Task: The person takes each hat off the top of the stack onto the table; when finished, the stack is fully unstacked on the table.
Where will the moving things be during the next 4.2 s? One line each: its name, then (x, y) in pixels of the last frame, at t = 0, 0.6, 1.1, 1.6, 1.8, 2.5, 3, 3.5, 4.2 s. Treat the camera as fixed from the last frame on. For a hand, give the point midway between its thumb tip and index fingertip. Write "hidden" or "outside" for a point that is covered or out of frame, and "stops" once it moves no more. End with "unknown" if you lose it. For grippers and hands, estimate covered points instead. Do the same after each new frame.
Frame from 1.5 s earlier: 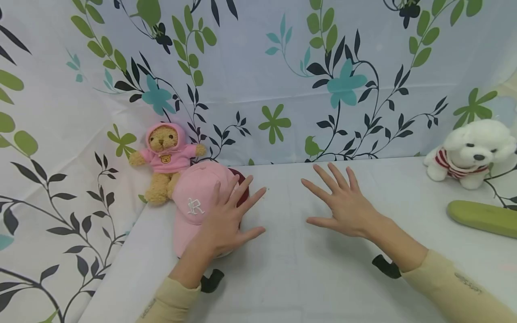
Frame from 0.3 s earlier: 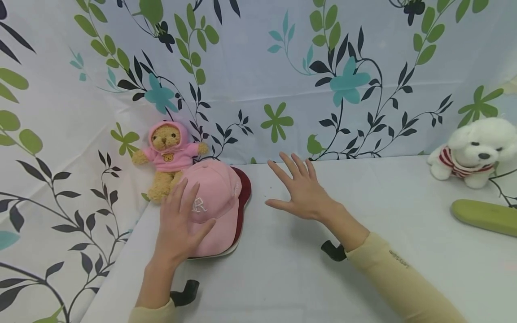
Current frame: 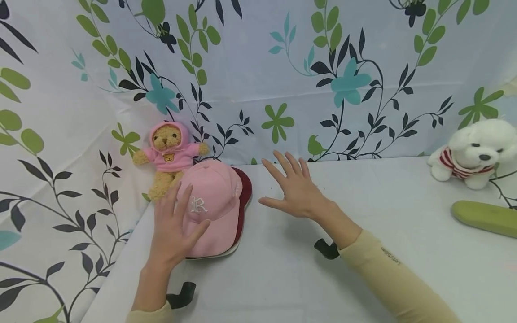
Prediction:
pink baseball cap: (209, 207) (209, 207) (209, 207) (209, 207) (209, 207) (209, 207) (208, 207) (207, 206) (204, 197)
left hand: (197, 202) (183, 204) (177, 210) (176, 211) (175, 214) (179, 220) (181, 221) (181, 221) (179, 212)
right hand: (258, 180) (240, 173) (226, 172) (218, 174) (218, 174) (217, 178) (214, 181) (213, 177) (212, 166)

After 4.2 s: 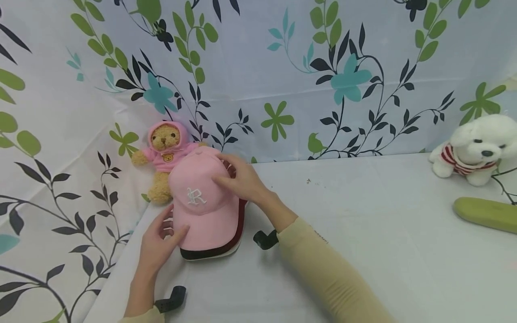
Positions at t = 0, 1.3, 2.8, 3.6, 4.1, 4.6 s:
pink baseball cap: (204, 198) (246, 170) (282, 186) (282, 191) (277, 188) (277, 188)
left hand: (178, 213) (220, 185) (261, 196) (260, 197) (254, 194) (239, 201)
right hand: (211, 166) (255, 138) (295, 158) (295, 161) (288, 175) (282, 185)

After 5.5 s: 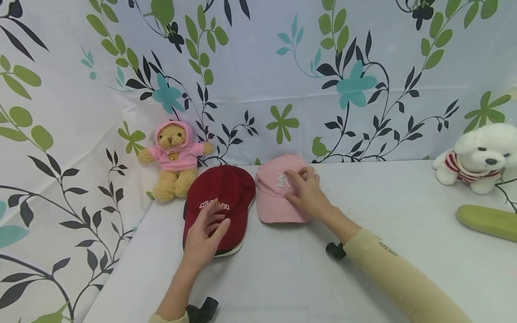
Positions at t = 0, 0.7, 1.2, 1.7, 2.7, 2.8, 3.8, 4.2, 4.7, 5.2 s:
dark red Colorado cap: (220, 206) (220, 206) (220, 206) (220, 206) (216, 208) (216, 208) (216, 204) (219, 198) (224, 190) (241, 176)
left hand: (220, 210) (200, 207) (194, 209) (186, 212) (187, 219) (187, 220) (188, 217) (192, 212) (197, 205) (213, 190)
right hand: (281, 183) (277, 179) (260, 173) (241, 177) (229, 184) (230, 184) (231, 177) (235, 169) (242, 160) (259, 146)

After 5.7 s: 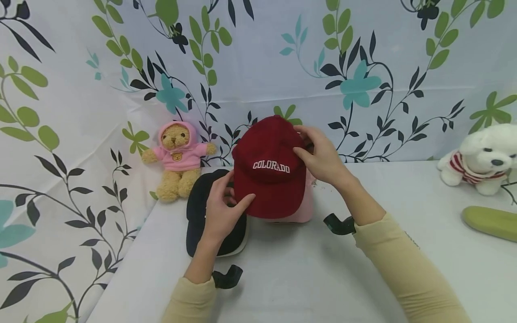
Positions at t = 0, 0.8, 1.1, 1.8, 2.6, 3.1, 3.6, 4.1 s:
dark red Colorado cap: (271, 168) (310, 166) (324, 167) (348, 174) (350, 186) (348, 189) (345, 187) (345, 187)
left hand: (241, 181) (281, 182) (295, 181) (320, 189) (328, 202) (326, 204) (320, 202) (303, 207)
right hand: (290, 140) (332, 139) (345, 139) (368, 145) (363, 160) (361, 164) (350, 175) (343, 184)

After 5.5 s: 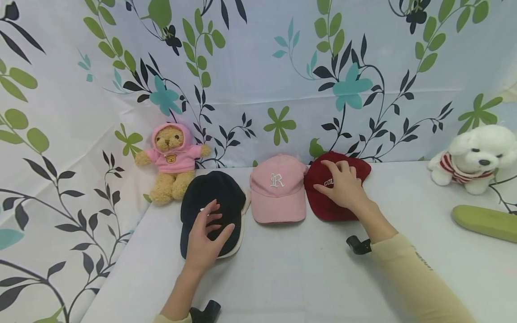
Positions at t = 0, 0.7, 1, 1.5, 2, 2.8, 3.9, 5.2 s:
black cap with white R: (212, 214) (212, 214) (212, 214) (212, 214) (212, 214) (209, 214) (211, 207) (236, 174)
left hand: (221, 213) (196, 214) (189, 216) (183, 220) (184, 225) (183, 225) (185, 220) (212, 186)
right hand: (315, 174) (258, 183) (240, 187) (223, 190) (221, 197) (220, 197) (223, 186) (251, 153)

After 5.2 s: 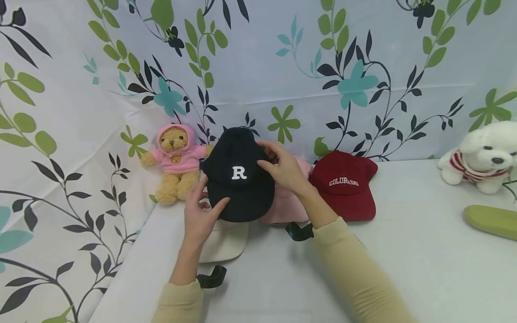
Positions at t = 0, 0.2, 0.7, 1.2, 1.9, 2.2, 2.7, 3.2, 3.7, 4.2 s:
black cap with white R: (239, 175) (253, 169) (296, 162) (337, 160) (395, 161) (406, 167) (411, 182) (408, 186) stops
left hand: (215, 187) (229, 181) (270, 174) (307, 171) (362, 171) (374, 176) (381, 190) (380, 194) (380, 193) (366, 202)
right hand: (254, 153) (269, 148) (314, 139) (356, 137) (417, 134) (428, 141) (429, 155) (422, 160) (421, 160) (410, 176)

